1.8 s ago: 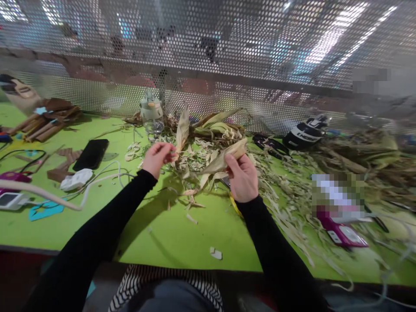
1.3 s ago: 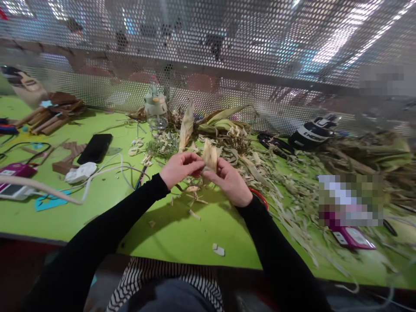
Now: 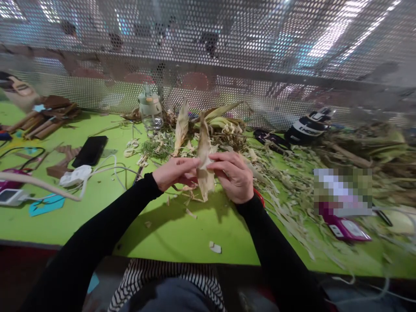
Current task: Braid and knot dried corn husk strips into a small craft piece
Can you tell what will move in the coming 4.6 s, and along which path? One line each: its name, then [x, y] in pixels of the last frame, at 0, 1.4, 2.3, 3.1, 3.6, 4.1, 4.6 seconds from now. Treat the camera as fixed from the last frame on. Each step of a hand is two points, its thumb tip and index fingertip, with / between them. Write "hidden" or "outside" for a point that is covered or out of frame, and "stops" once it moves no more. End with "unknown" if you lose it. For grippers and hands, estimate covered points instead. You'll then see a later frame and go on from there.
dried corn husk strip: [205, 161] [196, 163] [192, 161] [199, 167] [199, 170] [194, 167] [182, 177]
left hand: [202, 160]/[201, 168] [196, 170]/[190, 173] [200, 168]/[195, 166] [194, 170]/[194, 172] [193, 173]/[192, 174] [194, 173]/[192, 176] [196, 171]/[191, 169]
right hand: [213, 165]/[206, 170] [196, 174]/[200, 181] [199, 171]/[201, 175] [197, 169]/[201, 174] [196, 172]/[200, 174] stops

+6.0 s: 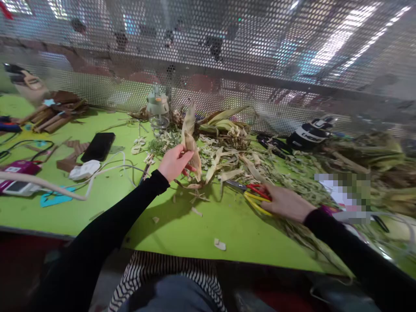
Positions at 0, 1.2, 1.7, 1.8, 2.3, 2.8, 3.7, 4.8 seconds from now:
dried corn husk strip: [194, 157] [199, 160] [207, 176] [207, 180] [209, 172] [217, 191] [206, 187] [203, 176]
scissors with red and yellow handles: [250, 192] [255, 195] [260, 187] [260, 186] [264, 181] [264, 190] stops
left hand: [194, 152]/[192, 155] [201, 163]/[193, 169] [209, 180]/[198, 183] [210, 182]/[199, 185] [213, 175]/[203, 178] [217, 182]/[207, 181] [207, 170]/[201, 170] [195, 157]/[194, 161]
right hand: [259, 199]/[261, 197] [250, 207]/[258, 199] unknown

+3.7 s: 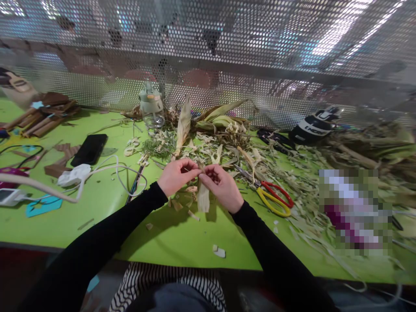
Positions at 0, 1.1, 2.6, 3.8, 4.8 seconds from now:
dried corn husk strip: [203, 189] [199, 177] [201, 186] [205, 196] [200, 182]
left hand: [203, 171]/[197, 170] [190, 157]/[189, 161] [207, 166]/[207, 186] [207, 178]/[199, 184] [202, 179]/[197, 182]
right hand: [200, 175]/[203, 174] [197, 183]/[199, 179] [210, 177]/[215, 173] [210, 178]/[212, 184] [208, 179]/[210, 183]

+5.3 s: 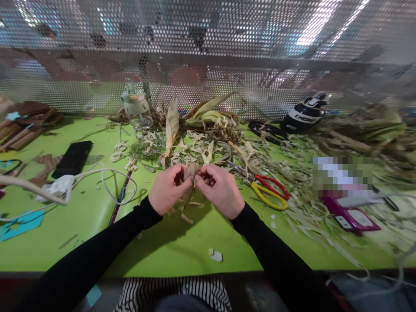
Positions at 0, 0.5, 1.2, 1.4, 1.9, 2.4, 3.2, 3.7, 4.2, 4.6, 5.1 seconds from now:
dried corn husk strip: [190, 180] [190, 184] [190, 180] [189, 177] [189, 178] [180, 174] [205, 191] [202, 194] [201, 188] [198, 178] [193, 158]
left hand: [193, 178]/[189, 180] [195, 178]/[193, 178] [191, 176]/[186, 180] [190, 177]/[183, 182] [189, 176]/[187, 175] [182, 158]/[177, 166] unknown
right hand: [197, 176]/[199, 180] [197, 177]/[197, 181] [197, 177]/[199, 183] [195, 178]/[198, 185] [194, 183]/[195, 185] [293, 151]/[281, 175] [204, 167]/[205, 172] [202, 170]/[203, 174] [205, 166]/[206, 171] [205, 169]/[206, 169] [205, 164]/[209, 168]

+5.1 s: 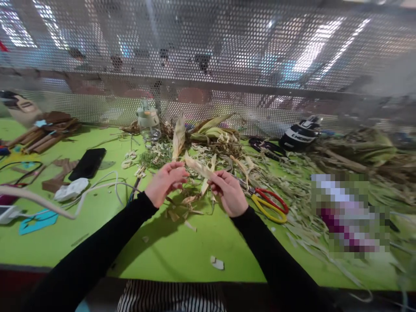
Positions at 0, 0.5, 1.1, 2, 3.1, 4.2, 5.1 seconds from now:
dried corn husk strip: [199, 168] [184, 174] [186, 176] [180, 172] [177, 171] [183, 174] [196, 179]
scissors with red and yellow handles: [260, 197] [260, 197] [260, 197] [255, 194] [225, 204] [248, 193] [248, 189]
left hand: [186, 169]/[183, 166] [193, 174]/[191, 181] [194, 179]/[191, 185] [188, 170]/[187, 173] [188, 173]/[190, 176] [189, 173]/[190, 175] [200, 189]/[195, 182]
right hand: [210, 174]/[213, 178] [197, 187]/[196, 193] [201, 184]/[199, 189] [251, 199]/[258, 196] [217, 210]/[223, 205] [245, 196]/[254, 191] [199, 189]/[200, 192]

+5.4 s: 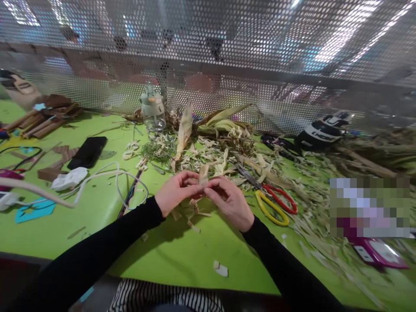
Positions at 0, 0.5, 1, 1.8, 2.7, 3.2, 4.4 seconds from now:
dried corn husk strip: [203, 177] [212, 180] [199, 190] [203, 174] [225, 193] [207, 181] [207, 184]
left hand: [207, 187]/[200, 179] [208, 188]/[200, 184] [213, 193]/[201, 186] [202, 190]/[199, 188] [210, 188]/[200, 190] [207, 189]/[200, 188] [202, 191]/[202, 189]
right hand: [205, 189]/[204, 190] [205, 190]/[207, 185] [206, 189]/[212, 181] [207, 193]/[203, 191] [206, 192]/[214, 188] [206, 192]/[207, 190] [205, 193]/[207, 196]

